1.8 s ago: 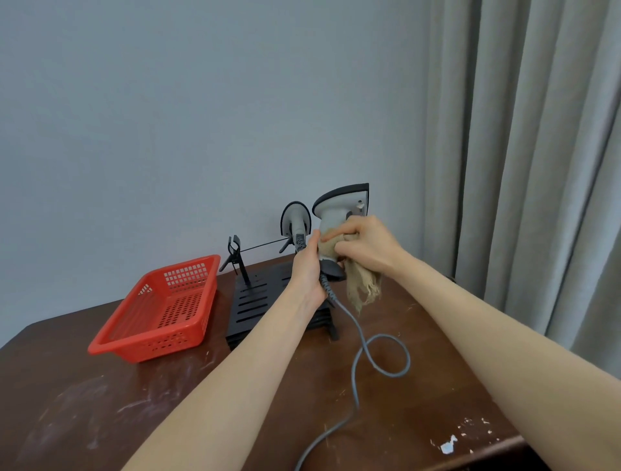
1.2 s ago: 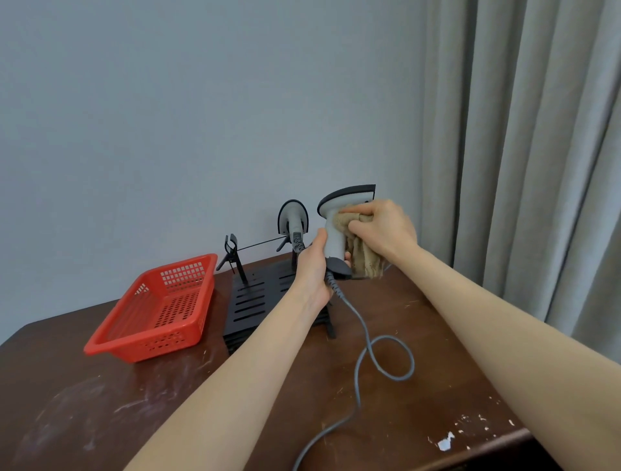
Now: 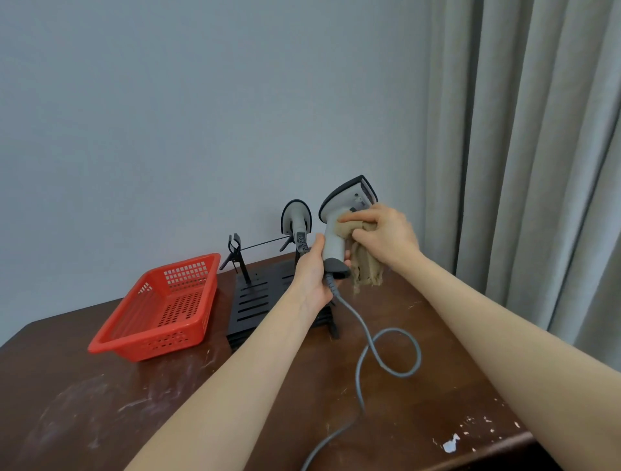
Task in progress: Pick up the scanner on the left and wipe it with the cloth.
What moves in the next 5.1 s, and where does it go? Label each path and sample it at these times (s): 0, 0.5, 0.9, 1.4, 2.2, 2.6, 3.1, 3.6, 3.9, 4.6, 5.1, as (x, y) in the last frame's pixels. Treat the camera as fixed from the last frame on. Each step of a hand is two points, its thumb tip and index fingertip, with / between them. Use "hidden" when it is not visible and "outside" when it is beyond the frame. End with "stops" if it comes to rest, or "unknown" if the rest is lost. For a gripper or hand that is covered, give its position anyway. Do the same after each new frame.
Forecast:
gray corded barcode scanner: (340, 218) (344, 213) (363, 211) (369, 214) (391, 218) (394, 218) (380, 218) (384, 224) (385, 224) (391, 217) (382, 221)
frayed beige cloth: (363, 253) (376, 256) (383, 239) (403, 239) (411, 245) (417, 246) (421, 241) (410, 277) (411, 266) (421, 235) (407, 261)
left hand: (324, 233)/(343, 240) (329, 235)/(351, 239) (356, 251)/(365, 243) (356, 236)/(375, 235) (375, 242)/(393, 238) (379, 243)/(398, 242) (365, 234)/(384, 246) (368, 238)/(388, 246) (370, 237)/(387, 246) (378, 235)/(393, 233) (370, 239)/(386, 237)
right hand: (355, 230)/(336, 219) (360, 236)/(350, 231) (376, 219)/(366, 222) (402, 214)/(387, 199) (405, 211)/(388, 202) (409, 217)/(392, 207) (425, 217)/(418, 205) (390, 246)/(372, 237) (397, 239)/(378, 229) (427, 210)/(407, 195) (398, 237)/(379, 227)

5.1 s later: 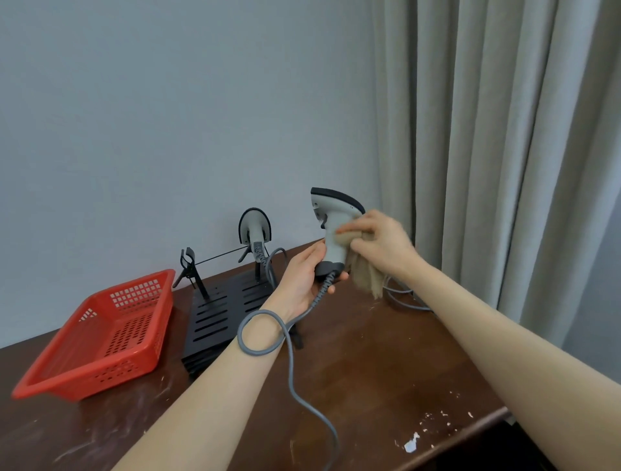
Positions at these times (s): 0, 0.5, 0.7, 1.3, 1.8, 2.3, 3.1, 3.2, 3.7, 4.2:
gray corded barcode scanner: (337, 226) (328, 226) (324, 225) (357, 227) (338, 247) (327, 246) (330, 266) (329, 267) (324, 270) (318, 276)
frayed beige cloth: (363, 264) (369, 307) (370, 263) (381, 247) (358, 278) (389, 249) (370, 265) (372, 267) (369, 268) (362, 266)
left hand: (325, 245)/(342, 242) (318, 244)/(331, 238) (311, 243)/(332, 243) (324, 241)/(332, 246) (354, 224)/(355, 237) (319, 233)/(342, 250) (316, 246)/(349, 270) (314, 248)/(346, 271) (306, 250)/(341, 279) (299, 256)/(332, 287)
right hand: (353, 241)/(333, 233) (347, 281)/(330, 284) (369, 242)/(360, 238) (368, 221)/(351, 226) (338, 254)/(332, 255) (389, 222)/(388, 209) (349, 224)/(342, 220) (356, 228)/(347, 225) (346, 226)/(337, 224) (341, 228)/(336, 232)

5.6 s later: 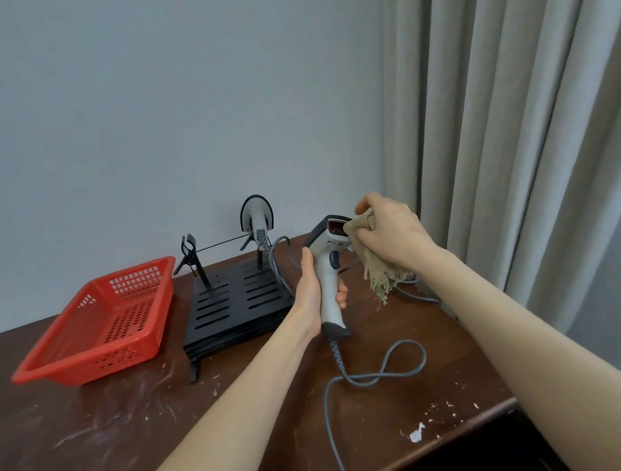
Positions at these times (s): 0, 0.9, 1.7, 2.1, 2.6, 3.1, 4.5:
frayed beige cloth: (375, 259) (381, 263) (382, 264) (400, 270) (374, 261) (367, 263) (381, 229)
right hand: (359, 223)/(357, 212) (364, 226)/(358, 225) (361, 228)/(356, 223) (381, 218)/(380, 211) (358, 224)/(355, 218) (350, 227)/(336, 226) (379, 224)/(370, 222)

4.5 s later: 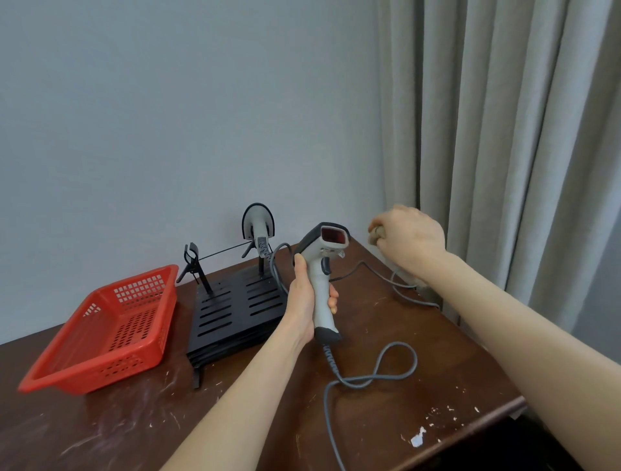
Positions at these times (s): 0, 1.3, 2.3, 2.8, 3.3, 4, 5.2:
frayed beige cloth: (379, 235) (358, 270) (357, 267) (372, 267) (361, 269) (362, 274) (366, 272)
right hand: (377, 230)/(368, 228) (343, 229)/(335, 225) (334, 230)/(334, 224) (348, 234)/(337, 229) (339, 226)/(333, 223) (346, 228)/(338, 226) (347, 230)/(344, 225)

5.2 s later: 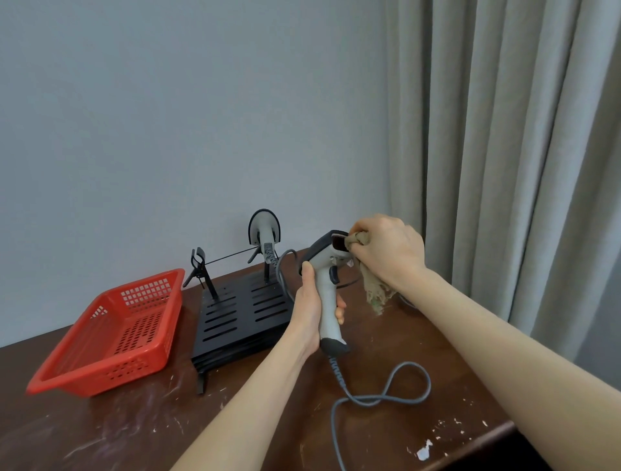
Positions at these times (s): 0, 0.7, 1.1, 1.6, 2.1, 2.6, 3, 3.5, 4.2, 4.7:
frayed beige cloth: (373, 280) (359, 276) (372, 275) (369, 276) (372, 277) (375, 276) (369, 283) (373, 286) (363, 285) (359, 273)
left hand: (311, 261)/(345, 293) (310, 259)/(346, 292) (305, 260)/(339, 291) (310, 261)/(345, 293) (306, 261)/(340, 298) (297, 262)/(333, 297) (305, 264)/(340, 303) (305, 263)/(340, 297) (303, 261)/(340, 292) (299, 262)/(337, 297)
right hand: (354, 238)/(351, 233) (337, 234)/(338, 230) (363, 234)/(357, 225) (348, 234)/(346, 228) (341, 248)/(334, 241) (358, 233)/(353, 230) (348, 236)/(342, 234) (355, 238)/(346, 232) (344, 236)/(337, 233) (334, 235)/(327, 230)

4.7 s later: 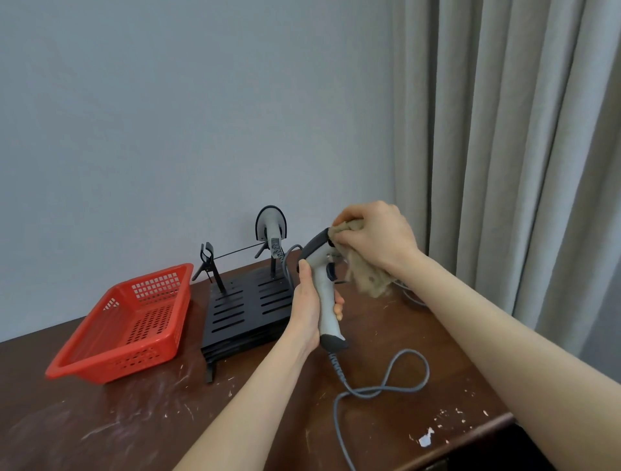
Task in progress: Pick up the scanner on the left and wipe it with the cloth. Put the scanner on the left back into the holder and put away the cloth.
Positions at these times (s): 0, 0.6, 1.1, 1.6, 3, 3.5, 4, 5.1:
gray corded barcode scanner: (323, 277) (311, 281) (317, 283) (317, 283) (291, 272) (253, 246) (231, 249) (209, 225)
frayed beige cloth: (364, 267) (366, 266) (355, 281) (345, 278) (338, 263) (335, 284) (342, 334) (327, 344)
left hand: (305, 257)/(342, 291) (289, 262)/(330, 294) (298, 263)/(337, 297) (298, 263)/(337, 288) (275, 251)/(309, 284) (248, 223)/(264, 250) (229, 247)/(236, 248) (193, 251)/(186, 241)
right hand: (340, 230)/(333, 226) (350, 228)/(342, 221) (337, 237)/(329, 232) (331, 238)/(325, 232) (328, 221)/(326, 214) (331, 252)/(333, 251) (321, 302)/(318, 304) (204, 233)/(214, 240)

